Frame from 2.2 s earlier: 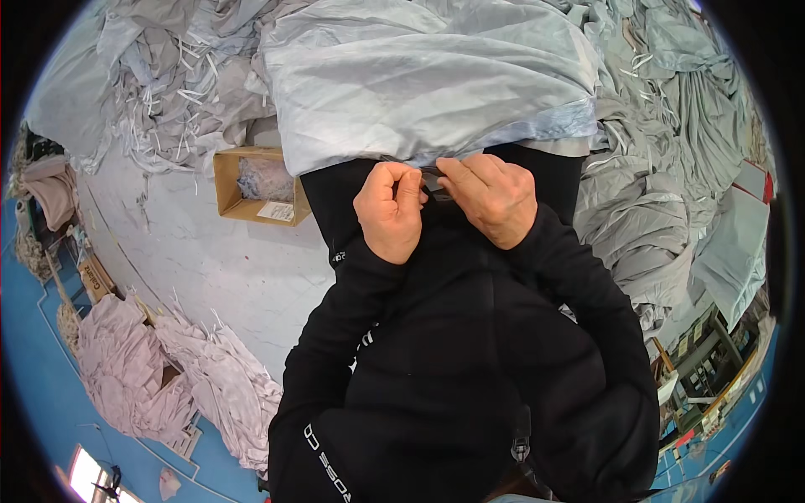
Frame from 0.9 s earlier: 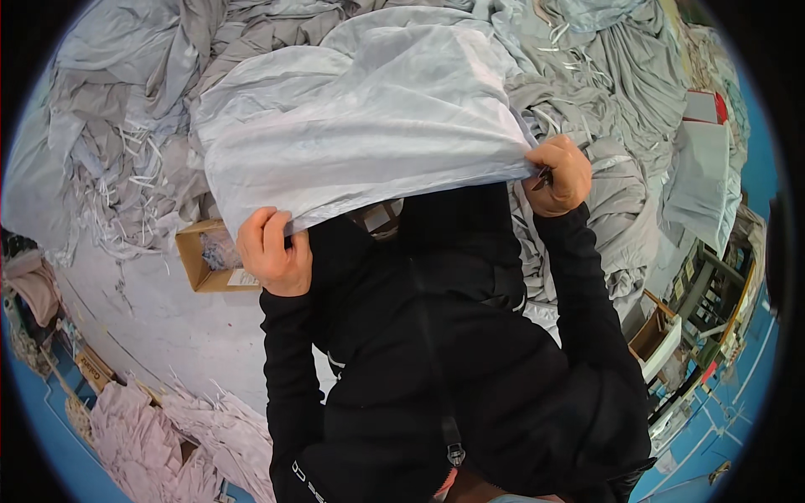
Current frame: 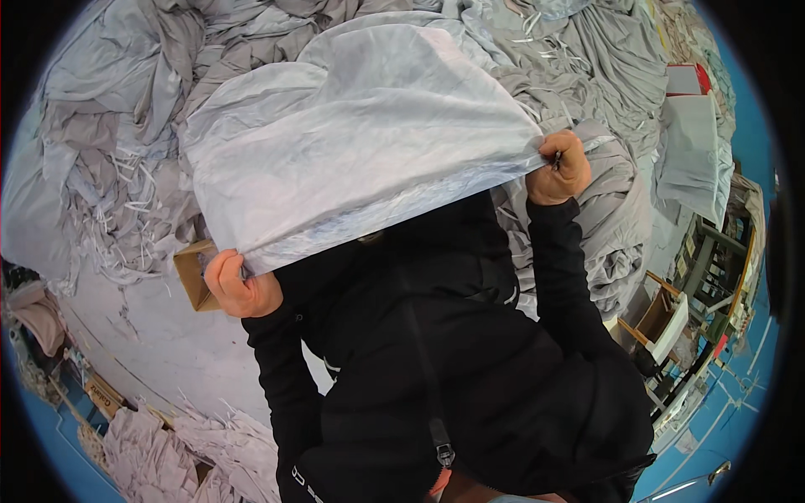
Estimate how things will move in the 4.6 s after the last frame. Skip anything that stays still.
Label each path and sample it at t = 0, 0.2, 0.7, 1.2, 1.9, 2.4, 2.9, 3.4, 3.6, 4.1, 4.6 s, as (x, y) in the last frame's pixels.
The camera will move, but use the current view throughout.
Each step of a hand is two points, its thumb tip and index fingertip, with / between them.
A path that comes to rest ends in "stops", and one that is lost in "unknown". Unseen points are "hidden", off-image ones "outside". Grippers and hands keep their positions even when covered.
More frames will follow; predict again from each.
pale blue and grey fabric cover: (362, 148) (347, 154) (318, 154) (329, 143) (323, 130) (312, 128) (322, 128) (304, 124) (296, 127) (307, 106) (313, 107)
small black thread snips: (555, 158) (550, 153) (551, 126) (531, 123) (490, 33) (468, 19) (467, 78) (461, 162) (489, 136) (498, 8) (478, 17)
left hand: (242, 243)/(238, 256) (228, 260)/(222, 259) (229, 265)/(223, 265) (218, 268)/(215, 275) (212, 217)/(216, 216) (206, 206)/(214, 206) (204, 210)/(211, 217) (207, 208)/(213, 217) (208, 208)/(213, 214) (196, 205)/(200, 210) (195, 207)/(198, 212)
right hand: (539, 140)/(544, 147) (537, 135)/(540, 142) (536, 110)/(537, 113) (518, 110)/(519, 114) (476, 45)/(477, 47) (449, 28)/(452, 30) (488, 66)/(487, 61) (469, 162)/(446, 139) (495, 133)/(476, 114) (477, 17)/(478, 19) (461, 25)/(464, 28)

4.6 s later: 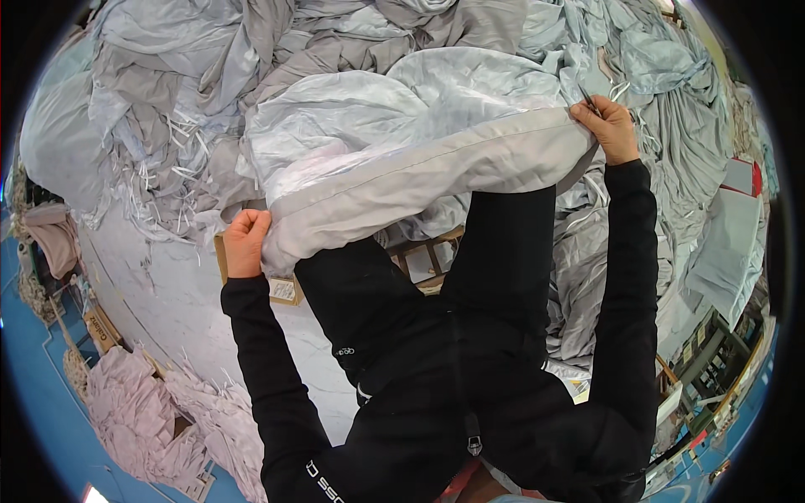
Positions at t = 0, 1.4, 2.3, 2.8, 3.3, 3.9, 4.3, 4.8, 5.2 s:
pale blue and grey fabric cover: (413, 153) (430, 161) (425, 169) (425, 168) (426, 168) (433, 163) (409, 165) stops
small black thread snips: (591, 104) (549, 176) (509, 199) (507, 200) (502, 199) (547, 202) (529, 190) (549, 184) (493, 209)
left hand: (260, 211)/(263, 216) (501, 190)/(508, 179) (488, 186)/(485, 191) (490, 191)/(486, 195) (493, 194)/(489, 197) (357, 227)/(363, 231) (226, 278)/(211, 271) (316, 223)/(305, 207) (435, 200)/(425, 186)
right hand: (573, 107)/(574, 109) (544, 180)/(533, 172) (516, 214)/(522, 186) (517, 214)/(521, 189) (521, 212)/(519, 191) (546, 210)/(554, 191) (523, 200)/(532, 178) (537, 189)/(546, 172) (494, 215)/(502, 191)

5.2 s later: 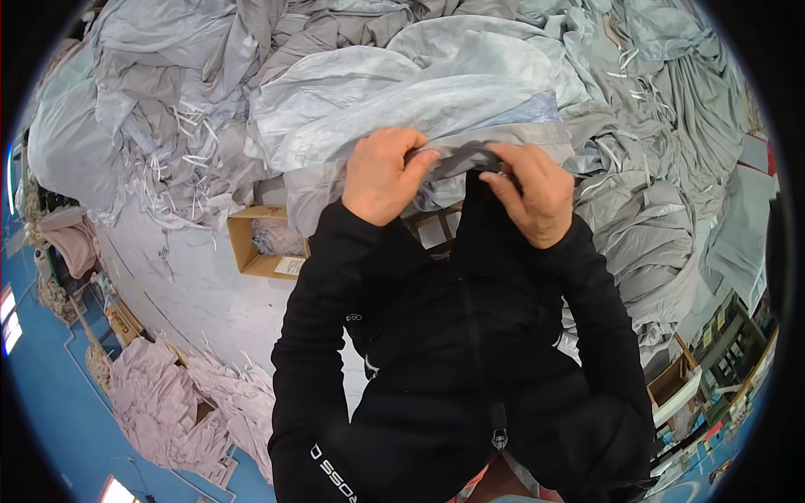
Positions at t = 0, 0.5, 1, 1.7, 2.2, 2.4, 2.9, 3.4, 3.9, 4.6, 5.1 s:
pale blue and grey fabric cover: (402, 123) (404, 125) (402, 124) (402, 123) (418, 120) (420, 120) (413, 124) (411, 124) (412, 125) (415, 124) (426, 123)
small black thread snips: (493, 163) (461, 169) (457, 168) (453, 168) (570, 146) (541, 169) (458, 180) (516, 188) (463, 183) (514, 214) (542, 162)
left hand: (433, 158)/(421, 144) (434, 149)/(433, 164) (435, 152)/(436, 165) (432, 154)/(436, 164) (434, 157)/(435, 163) (442, 160)/(441, 167) (436, 157)/(436, 167) (436, 155)/(433, 168) (440, 161)/(438, 171) (440, 158)/(437, 167) (498, 151)/(490, 149)
right hand: (495, 171)/(501, 143) (467, 183)/(469, 154) (464, 182)/(466, 152) (463, 179)/(463, 154) (559, 154)/(566, 138) (530, 179)/(537, 160) (439, 189)/(452, 181) (482, 183)/(487, 183) (447, 185)/(454, 184) (492, 205)/(493, 201) (528, 167)/(533, 140)

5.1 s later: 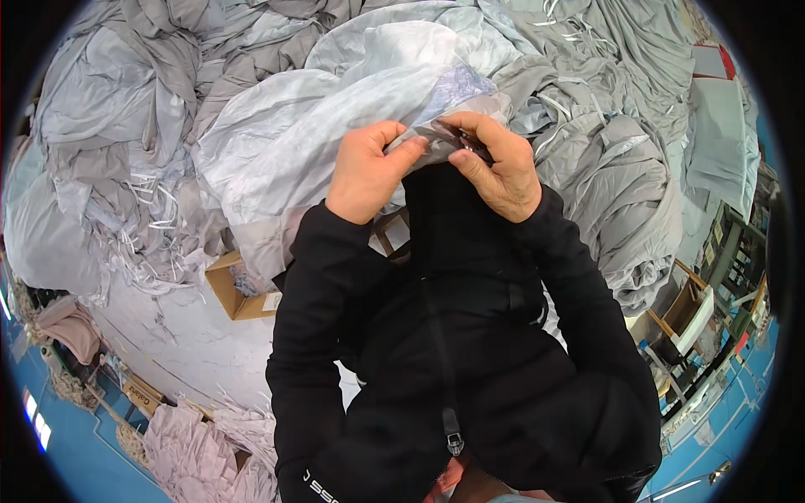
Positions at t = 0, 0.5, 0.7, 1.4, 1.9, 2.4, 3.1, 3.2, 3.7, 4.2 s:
small black thread snips: (467, 141) (439, 148) (435, 149) (428, 151) (458, 136) (432, 152) (431, 150) (438, 143) (523, 126) (475, 150)
left hand: (420, 143)/(413, 143) (411, 132)/(421, 142) (411, 133)/(421, 141) (407, 133)/(417, 140) (404, 134)/(413, 141) (406, 137)/(416, 141) (404, 135)/(415, 142) (403, 135)/(413, 143) (366, 156)/(371, 159) (344, 161)/(341, 158)
right hand: (453, 151)/(451, 121) (446, 160)/(434, 126) (445, 161)/(431, 127) (440, 161)/(424, 134) (453, 147)/(442, 117) (444, 161)/(430, 133) (441, 158)/(426, 132) (447, 152)/(434, 123) (505, 117)/(501, 100) (458, 149)/(454, 133)

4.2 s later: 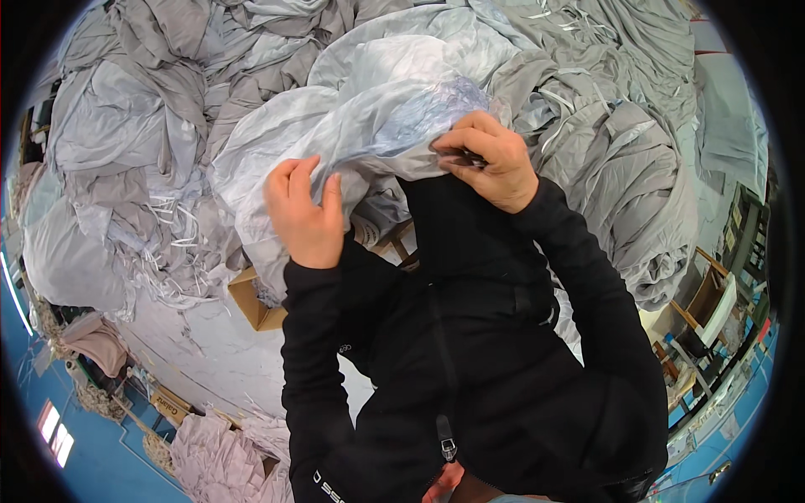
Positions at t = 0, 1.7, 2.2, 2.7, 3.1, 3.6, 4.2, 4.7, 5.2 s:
pale blue and grey fabric cover: (346, 148) (341, 166) (338, 167) (336, 171) (334, 175) (332, 176) (334, 176) (330, 175) (338, 172)
small black thread snips: (468, 157) (440, 182) (437, 177) (442, 175) (441, 174) (440, 174) (447, 175) (493, 169) (492, 138)
left hand: (342, 180)/(339, 176) (422, 197)/(419, 193) (425, 194)/(422, 192) (428, 190)/(425, 191) (429, 190)/(428, 191) (432, 189)/(429, 190) (435, 192)/(433, 192) (348, 232)/(346, 236) (282, 273)/(271, 254)
right hand: (451, 157)/(445, 143) (454, 190)/(447, 165) (455, 182)/(446, 164) (464, 177)/(449, 161) (465, 174)/(450, 163) (467, 175)/(450, 164) (469, 178)/(455, 165) (479, 174)/(478, 149) (476, 155)/(466, 118)

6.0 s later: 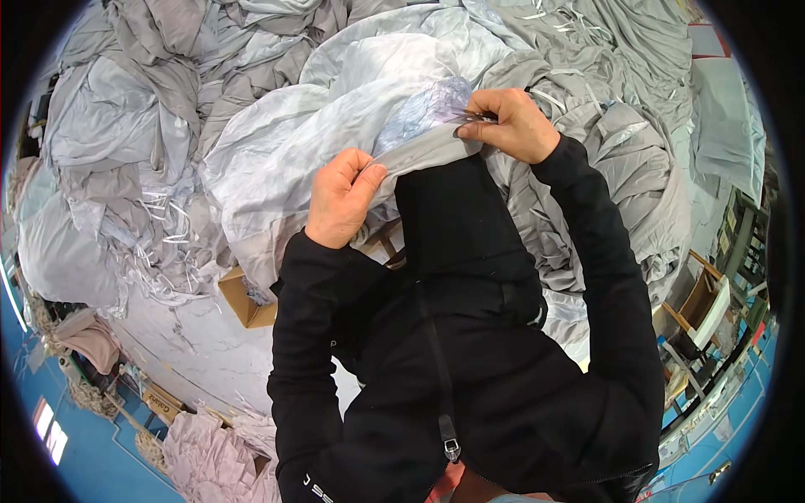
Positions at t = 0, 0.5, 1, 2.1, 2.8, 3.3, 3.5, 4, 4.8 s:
pale blue and grey fabric cover: (335, 143) (335, 144) (332, 156) (334, 160) (335, 172) (337, 172) (338, 172) (340, 169) (338, 176)
small black thread snips: (482, 117) (471, 109) (474, 154) (510, 140) (470, 159) (463, 166) (459, 172) (535, 163) hidden
left hand: (382, 171)/(377, 176) (430, 169)/(421, 172) (421, 155)/(423, 166) (421, 157)/(418, 174) (425, 169)/(426, 178) (428, 173)/(430, 182) (431, 172)/(430, 183) (425, 174)/(425, 180) (217, 276)/(222, 272)
right hand: (465, 131)/(479, 123) (451, 123)/(464, 114) (462, 169)/(457, 138) (485, 152)/(494, 156) (449, 177)/(451, 169) (440, 182)/(444, 177) (445, 177)/(452, 175) (506, 179)/(513, 184) (476, 190)/(467, 177)

